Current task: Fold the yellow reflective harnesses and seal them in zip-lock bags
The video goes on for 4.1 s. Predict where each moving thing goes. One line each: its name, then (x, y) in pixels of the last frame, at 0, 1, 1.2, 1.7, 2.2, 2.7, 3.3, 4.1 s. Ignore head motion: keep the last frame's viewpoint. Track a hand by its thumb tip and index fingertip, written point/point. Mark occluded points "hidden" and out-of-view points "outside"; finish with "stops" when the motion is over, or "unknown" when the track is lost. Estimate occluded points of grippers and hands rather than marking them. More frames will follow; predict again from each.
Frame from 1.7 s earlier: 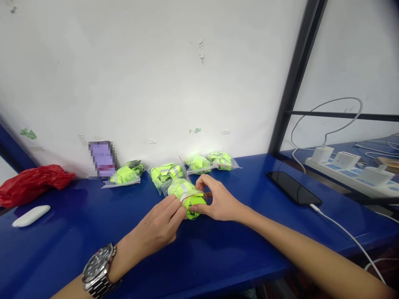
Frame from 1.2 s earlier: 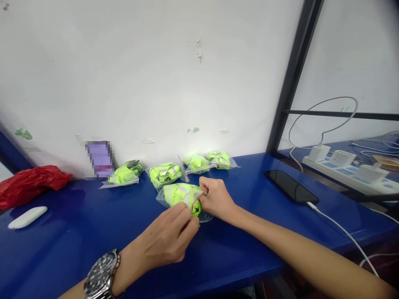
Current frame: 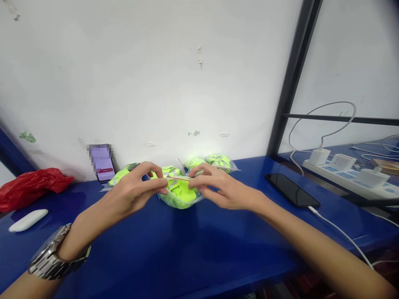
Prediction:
zip-lock bag with folded yellow harness: (180, 192) (183, 192) (184, 192) (182, 196) (185, 201) stops
right hand: (201, 193)/(191, 187) (204, 168)/(202, 172) (206, 168)/(204, 173) (205, 173)/(205, 175) (207, 172)/(206, 162) (203, 175)/(201, 167) (199, 176)/(199, 179) (197, 176)/(195, 180)

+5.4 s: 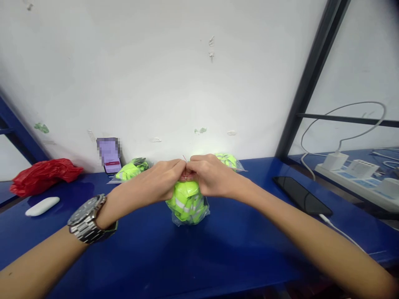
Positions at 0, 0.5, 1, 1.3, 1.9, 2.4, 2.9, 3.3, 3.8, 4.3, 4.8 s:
zip-lock bag with folded yellow harness: (188, 202) (186, 205) (181, 200) (168, 195) (144, 157) (156, 155) (152, 164) (152, 173) (151, 169) (150, 168) (146, 170)
left hand: (173, 177)/(177, 182) (164, 176)/(161, 183) (168, 188)/(168, 176) (168, 200)/(169, 173) (149, 167)/(141, 153) (159, 161)/(155, 154) (157, 175)/(151, 167) (159, 185)/(153, 178) (143, 177)/(153, 170) (151, 180)/(152, 164) (189, 208)/(190, 206)
right hand: (198, 178)/(195, 181) (211, 179)/(204, 178) (194, 177)/(191, 182) (192, 164)/(186, 167) (183, 164)/(188, 168) (177, 192)/(175, 167) (182, 180)/(184, 182) (177, 197)/(168, 183) (175, 175)/(168, 159) (174, 184)/(167, 165) (209, 179)/(205, 181)

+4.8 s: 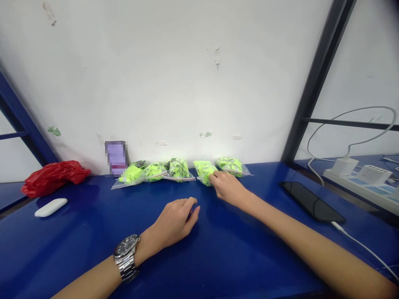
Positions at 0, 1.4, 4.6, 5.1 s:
yellow reflective harness with black buckle: (206, 172) (200, 189) hidden (168, 197)
clear zip-lock bag: (205, 174) (201, 194) (209, 162) (206, 175)
left hand: (198, 211)/(198, 210) (190, 203)/(185, 210) unknown
right hand: (217, 183)/(212, 185) (210, 195)/(211, 198) (223, 147)/(223, 146) (209, 153)/(210, 145)

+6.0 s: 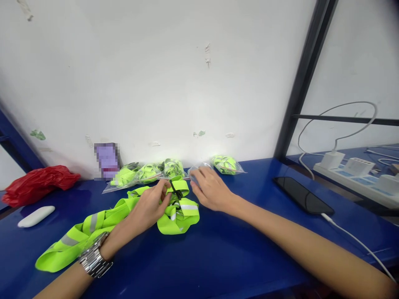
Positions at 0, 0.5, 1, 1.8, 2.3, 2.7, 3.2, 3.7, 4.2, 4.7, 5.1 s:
yellow reflective harness with black buckle: (150, 209) (155, 228) (158, 215) (173, 168) (178, 171) (181, 173) stops
left hand: (172, 193)/(172, 188) (171, 196)/(176, 194) (178, 241)/(180, 234) (178, 207)/(182, 209) (183, 196)/(184, 193) (177, 197)/(183, 188) (178, 186)/(179, 182) (181, 186)/(181, 183) (184, 190)/(187, 186) (183, 190)/(185, 186) (185, 202)/(182, 182)
right hand: (194, 184)/(191, 177) (175, 195)/(169, 191) (189, 203)/(186, 199) (173, 144)/(173, 144) (179, 187)/(179, 182) (202, 192)/(192, 186) (202, 190)/(198, 182) (195, 199)/(189, 191) (194, 203)/(187, 196) (197, 203)/(189, 193) (197, 200)/(192, 183)

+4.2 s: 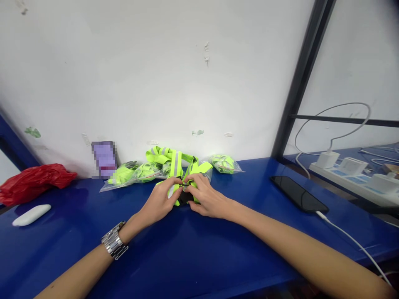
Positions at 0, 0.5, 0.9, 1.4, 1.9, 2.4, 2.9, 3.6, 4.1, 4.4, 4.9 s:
left hand: (182, 188)/(185, 185) (181, 188)/(183, 184) (183, 200)/(180, 180) (170, 192)/(166, 173) (177, 201)/(173, 176) (184, 206)/(184, 183) (195, 203)/(199, 196) (177, 170)/(174, 167) (177, 169)/(174, 167) (186, 180)/(182, 176) (189, 182)/(189, 182)
right hand: (192, 201)/(185, 194) (195, 201)/(187, 191) (195, 198)/(190, 181) (207, 184)/(206, 166) (201, 194)/(197, 175) (196, 204)/(190, 185) (199, 184)/(201, 169) (197, 194)/(194, 171) (190, 189)/(180, 184) (204, 172)/(205, 164) (203, 174)/(202, 171)

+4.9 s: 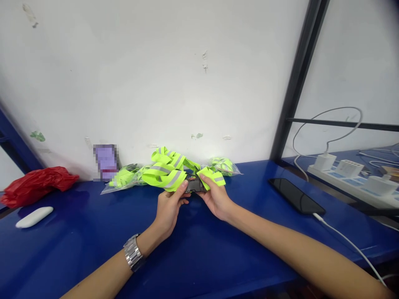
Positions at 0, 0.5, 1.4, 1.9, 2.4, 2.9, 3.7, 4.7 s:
yellow reflective harness with black buckle: (178, 173) (176, 176) (179, 188) (177, 190) (178, 192) (175, 194) (184, 183) (190, 190)
left hand: (187, 184)/(187, 184) (173, 179)/(168, 172) (183, 203)/(186, 202) (195, 209)/(190, 205) (188, 208)/(191, 202) (184, 215)/(197, 203) (179, 217)/(190, 208) (183, 214)/(190, 201)
right hand: (200, 176)/(200, 173) (195, 184)/(195, 179) (189, 217)/(190, 217) (186, 218)/(185, 208) (183, 237)/(184, 213) (193, 192)/(202, 195) (168, 149)/(172, 152) (194, 228)/(187, 197)

